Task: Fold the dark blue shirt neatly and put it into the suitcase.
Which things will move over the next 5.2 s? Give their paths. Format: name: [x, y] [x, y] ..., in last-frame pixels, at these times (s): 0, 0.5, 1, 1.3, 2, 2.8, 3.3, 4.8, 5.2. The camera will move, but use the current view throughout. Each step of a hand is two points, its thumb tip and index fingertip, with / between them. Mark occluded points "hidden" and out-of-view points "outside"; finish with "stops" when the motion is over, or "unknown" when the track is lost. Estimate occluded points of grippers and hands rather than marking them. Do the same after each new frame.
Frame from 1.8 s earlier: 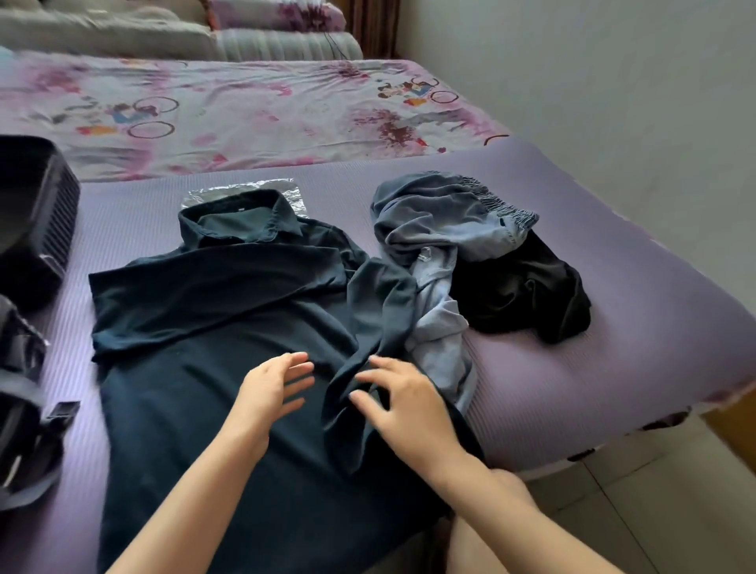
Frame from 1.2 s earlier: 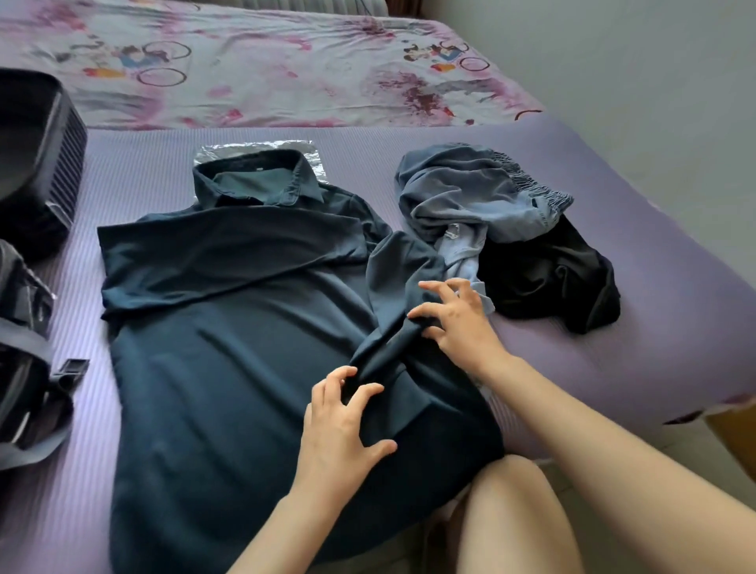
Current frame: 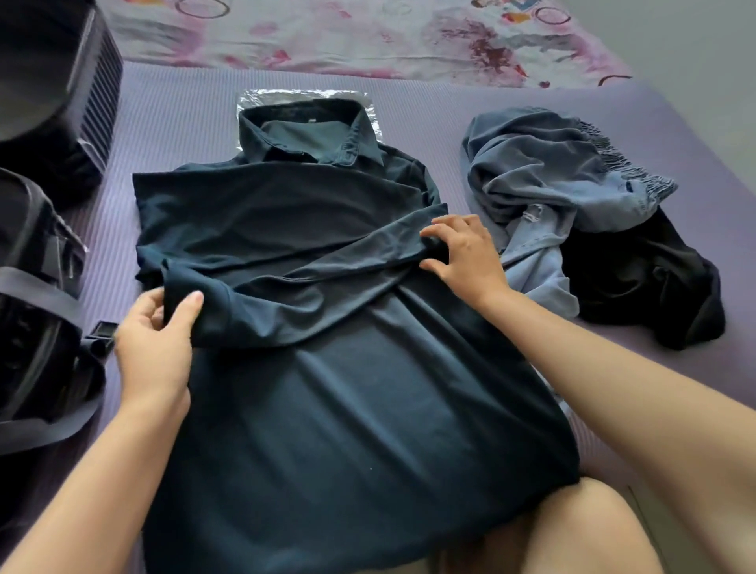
dark blue collared shirt: [331, 337] [333, 338] [336, 337] [333, 331] [334, 320] [331, 337] [299, 352] [377, 335] [397, 347]
left hand: [195, 289]/[192, 288] [162, 260]/[171, 223] [218, 284]/[203, 269] [205, 265]/[204, 259] [179, 187]/[173, 175] [202, 329]/[171, 291] [176, 383]/[154, 382] [324, 526]/[310, 487] [392, 560]/[392, 526]
right hand: [422, 261]/[424, 236] [462, 283]/[454, 279] [417, 219]/[406, 210] [453, 170]/[451, 167] [406, 231]/[415, 198] [336, 212]/[339, 199] [111, 231]/[153, 212] [280, 437]/[323, 417] [416, 464]/[430, 433]

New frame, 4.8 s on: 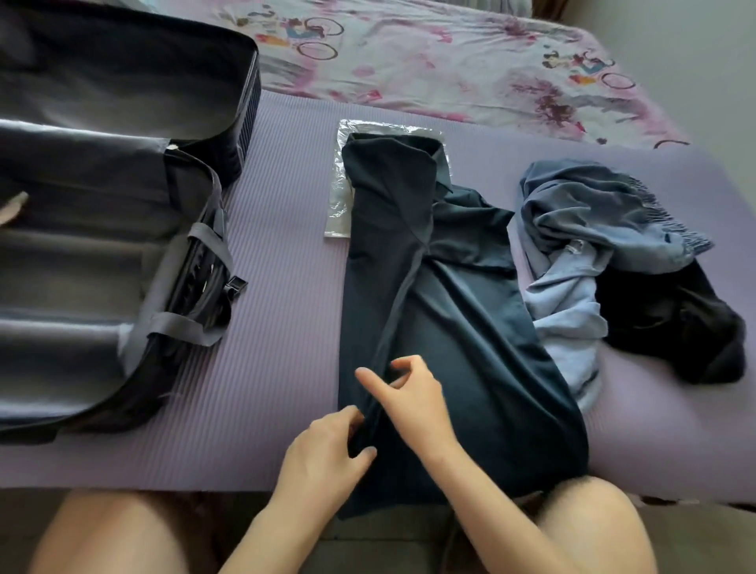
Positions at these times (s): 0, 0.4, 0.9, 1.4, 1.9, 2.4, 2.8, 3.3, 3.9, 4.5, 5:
dark blue collared shirt: [437, 314] [449, 328] [452, 337] [455, 346] [454, 341] [444, 332] [426, 311] [429, 287] [423, 277] [434, 299] [446, 312]
left hand: [382, 442]/[373, 415] [429, 477]/[430, 456] [380, 508]/[363, 492] outside [377, 505]/[352, 490] [349, 363]/[340, 347] [364, 291]/[348, 275] [369, 301]/[364, 273] [368, 305]/[359, 276] [366, 303]/[358, 281] [403, 270]/[403, 249]
right hand: [359, 371]/[386, 369] [452, 423]/[465, 403] [443, 483]/[449, 479] [454, 499]/[462, 490] [460, 512]/[471, 490] [451, 334]/[462, 327] [436, 272]/[449, 260] [349, 151]/[363, 122] [373, 103]/[369, 100] [420, 290]/[421, 280] [525, 315]/[545, 310]

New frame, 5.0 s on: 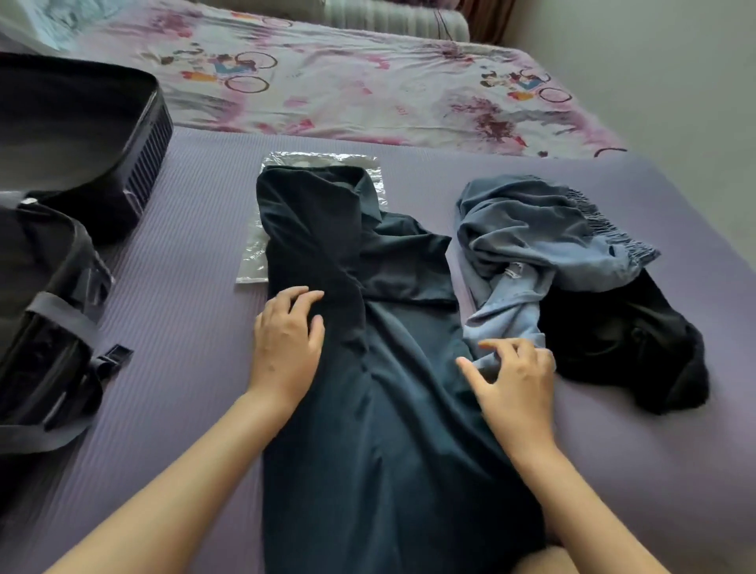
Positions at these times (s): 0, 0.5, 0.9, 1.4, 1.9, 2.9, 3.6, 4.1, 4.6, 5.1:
dark blue collared shirt: [372, 361] [389, 366] [409, 376] [360, 351] [333, 353] [328, 406] [331, 411] [329, 411] [326, 416] [321, 420]
left hand: [316, 319]/[316, 294] [443, 268]/[428, 260] [452, 275]/[414, 251] [367, 198]/[373, 184] [273, 235]/[268, 231] outside outside outside outside outside
right hand: [461, 357]/[483, 348] [471, 397]/[481, 400] [467, 402]/[473, 401] [405, 414]/[408, 396] [326, 515]/[334, 468] outside outside outside outside outside

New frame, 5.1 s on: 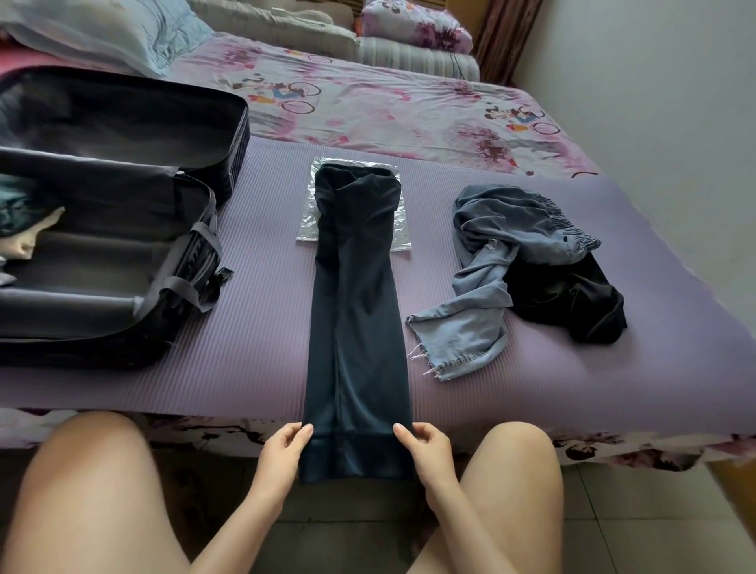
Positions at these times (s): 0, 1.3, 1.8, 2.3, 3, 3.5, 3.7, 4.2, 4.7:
dark blue collared shirt: [357, 314] [351, 288] [352, 279] [351, 284] [351, 301] [352, 299] [352, 293] [347, 299] [355, 290]
left hand: [313, 426]/[312, 423] [297, 317]/[302, 319] [306, 354]/[296, 341] [300, 376]/[289, 357] [307, 425]/[310, 371] [310, 410]/[329, 362] [309, 389]/[321, 372] [306, 367]/[313, 361] [318, 326]/[307, 315]
right hand: [393, 428]/[400, 429] [409, 329]/[406, 330] [385, 363]/[395, 356] [397, 386]/[400, 381] [380, 416]/[399, 362] [382, 415]/[374, 365] [385, 387]/[381, 375] [395, 374]/[390, 368] [386, 331]/[404, 322]

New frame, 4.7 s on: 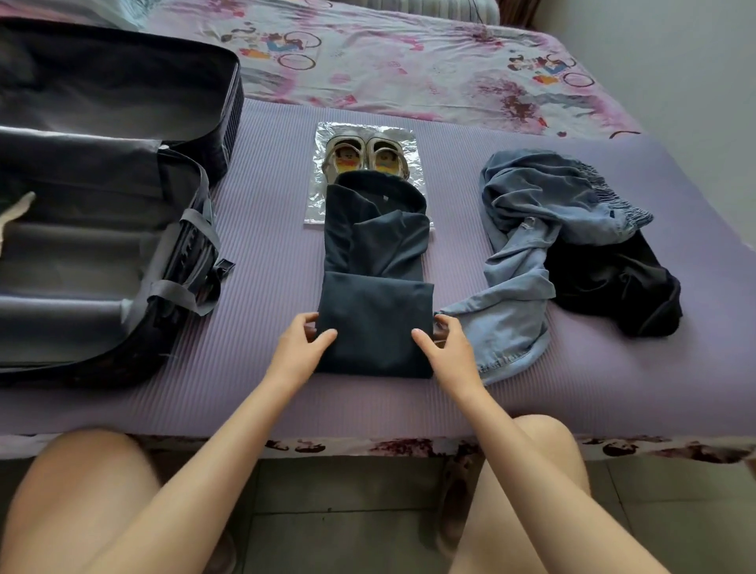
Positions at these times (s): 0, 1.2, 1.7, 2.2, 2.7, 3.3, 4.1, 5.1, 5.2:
dark blue collared shirt: [376, 284] [373, 307] [375, 290] [385, 258] [379, 278] [377, 272] [352, 314] outside outside
left hand: [335, 328]/[321, 314] [341, 405]/[345, 341] [337, 331]/[337, 316] [346, 185]/[335, 196] [345, 204]/[320, 204] [339, 233]/[337, 233] [293, 275]/[285, 253] outside outside
right hand: [413, 332]/[432, 318] [397, 414]/[404, 342] [415, 342]/[423, 324] [422, 193]/[429, 209] [406, 211]/[427, 213] [411, 248]/[427, 238] [374, 306]/[374, 271] outside outside

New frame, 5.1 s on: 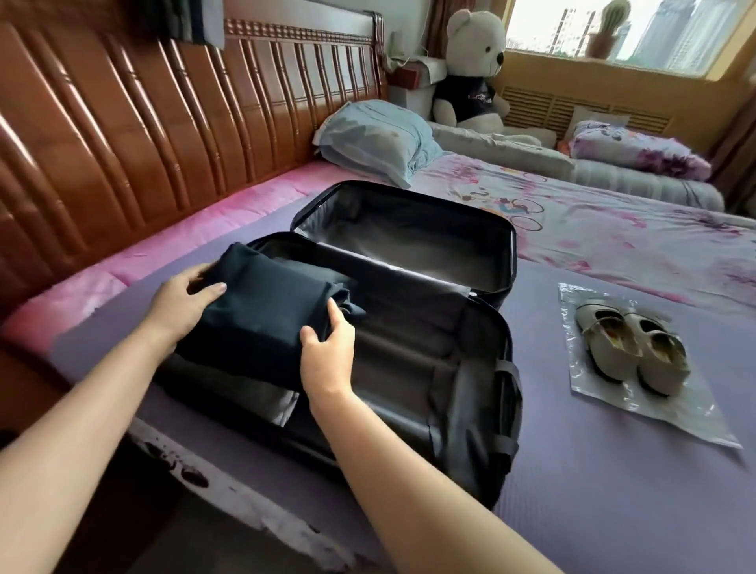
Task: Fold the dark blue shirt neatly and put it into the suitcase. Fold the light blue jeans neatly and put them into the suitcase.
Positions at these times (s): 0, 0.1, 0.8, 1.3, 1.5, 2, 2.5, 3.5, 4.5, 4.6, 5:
dark blue collared shirt: [262, 314] [248, 327] [253, 341] [260, 346] [255, 343] [233, 329] [233, 329] hidden hidden hidden hidden
left hand: [223, 289]/[220, 267] [207, 299]/[200, 282] [245, 319]/[238, 292] [252, 331]/[238, 301] [249, 321]/[232, 292] [336, 324]/[337, 300] [640, 420]/[626, 397] outside outside outside outside
right hand: [304, 329]/[326, 298] [277, 341]/[305, 311] [247, 347]/[304, 289] [249, 367]/[288, 320] [264, 357]/[295, 305] [359, 364]/[383, 316] [703, 460]/[702, 428] outside outside outside outside

